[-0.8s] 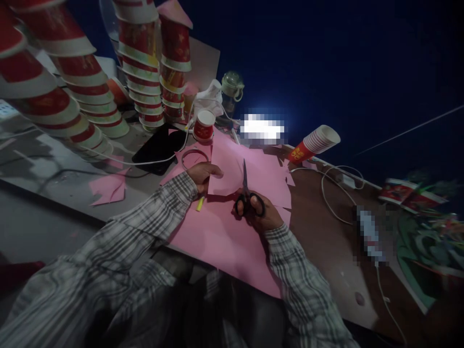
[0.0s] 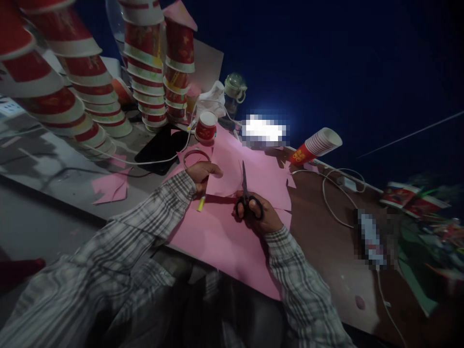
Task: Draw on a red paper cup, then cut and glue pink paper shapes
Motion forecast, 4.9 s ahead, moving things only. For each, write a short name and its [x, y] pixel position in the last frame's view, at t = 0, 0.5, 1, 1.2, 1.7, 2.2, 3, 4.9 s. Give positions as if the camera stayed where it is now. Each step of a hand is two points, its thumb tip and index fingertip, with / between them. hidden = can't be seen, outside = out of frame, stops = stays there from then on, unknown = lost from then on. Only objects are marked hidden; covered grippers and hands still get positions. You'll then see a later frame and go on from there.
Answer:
left hand: [221, 176]/[226, 171] [230, 168]/[229, 170] unknown

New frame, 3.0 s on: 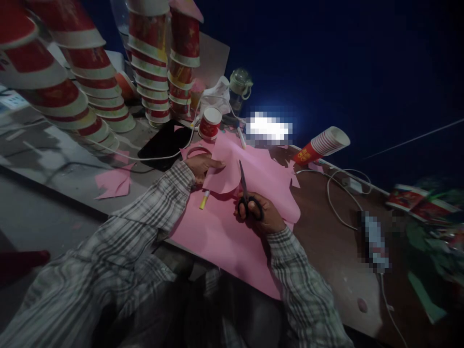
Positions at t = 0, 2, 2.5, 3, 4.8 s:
right hand: [249, 202]/[239, 197] [249, 199]/[241, 198] [247, 201]/[239, 200] [245, 201]/[239, 203] [241, 207]/[236, 202]

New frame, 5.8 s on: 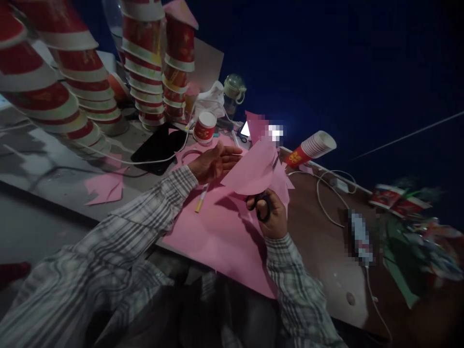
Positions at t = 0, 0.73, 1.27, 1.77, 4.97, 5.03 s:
black-handled scissors: [261, 201] [260, 188] [293, 210] [314, 180] [252, 196] [252, 195]
pink paper sheet with jagged edge: [257, 166] [257, 160] [249, 168] [246, 204] hidden [256, 169]
left hand: [230, 138]/[240, 152] [245, 170]/[242, 174] [232, 154]/[241, 153] [236, 165]/[247, 169] unknown
right hand: [259, 200]/[254, 195] [256, 193]/[249, 187] [291, 219]/[282, 199] [310, 181]/[304, 171] [256, 215]/[242, 194] [256, 215]/[242, 194]

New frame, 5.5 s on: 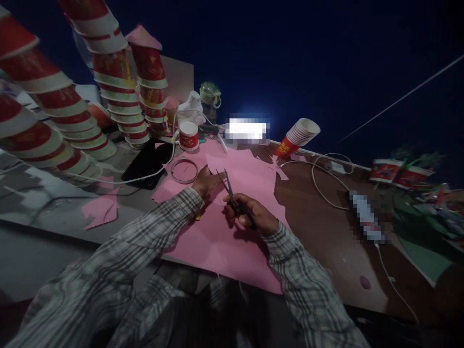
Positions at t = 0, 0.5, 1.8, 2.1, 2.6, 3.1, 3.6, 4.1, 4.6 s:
black-handled scissors: [233, 199] [254, 189] [252, 192] [245, 194] [242, 192] [243, 186] [245, 186] [243, 184] [240, 187]
pink paper sheet with jagged edge: [240, 171] [239, 168] [253, 164] [252, 163] [253, 163] [258, 172] [254, 167] [253, 165] [250, 161]
left hand: [230, 173]/[225, 170] [219, 168]/[205, 170] [208, 155]/[209, 157] [206, 152]/[207, 156] [206, 151]/[212, 154] [213, 161]/[232, 165] [220, 168]/[219, 168] [231, 164]/[228, 148] [227, 166]/[226, 166]
right hand: [238, 221]/[225, 200] [259, 201]/[245, 185] [261, 207]/[241, 188] [252, 209]/[237, 192] [245, 205]/[234, 191] [242, 198]/[236, 183] [243, 195]/[239, 181] [234, 195]/[238, 180] [233, 196]/[235, 181]

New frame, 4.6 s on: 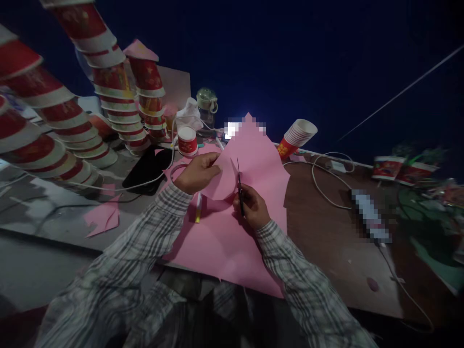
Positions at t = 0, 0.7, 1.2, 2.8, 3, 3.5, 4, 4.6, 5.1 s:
black-handled scissors: [240, 189] [240, 192] [238, 194] [235, 195] [234, 195] [234, 197] [234, 199] [251, 197] [250, 190]
pink paper sheet with jagged edge: [248, 164] [239, 162] [241, 164] hidden [243, 171] [243, 177] [243, 179] [237, 167] [243, 168]
right hand: [233, 200]/[235, 184] [240, 203]/[235, 192] [237, 204]/[232, 193] [232, 206]/[230, 195] [232, 207]/[229, 196] [232, 210]/[229, 199] [233, 213]/[230, 201] [247, 195]/[244, 191] [255, 197]/[242, 188]

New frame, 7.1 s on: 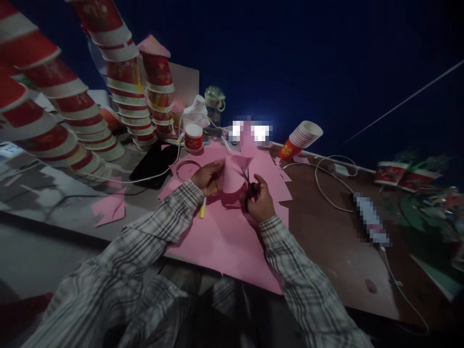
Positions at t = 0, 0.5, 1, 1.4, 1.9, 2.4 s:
black-handled scissors: [249, 189] [259, 188] [251, 189] [268, 184] [287, 187] [274, 170]
pink paper sheet with jagged edge: [245, 170] [244, 168] [252, 174] [251, 177] [248, 193] [232, 220]
left hand: [225, 163]/[229, 162] [216, 160]/[214, 157] [228, 168]/[225, 165] [224, 163]/[219, 163] [225, 182]/[229, 186] [218, 173]/[220, 174]
right hand: [239, 194]/[252, 174] [246, 192]/[253, 178] [241, 196]/[249, 181] [256, 186]/[263, 176] [281, 190]/[278, 169] [264, 180]/[268, 155]

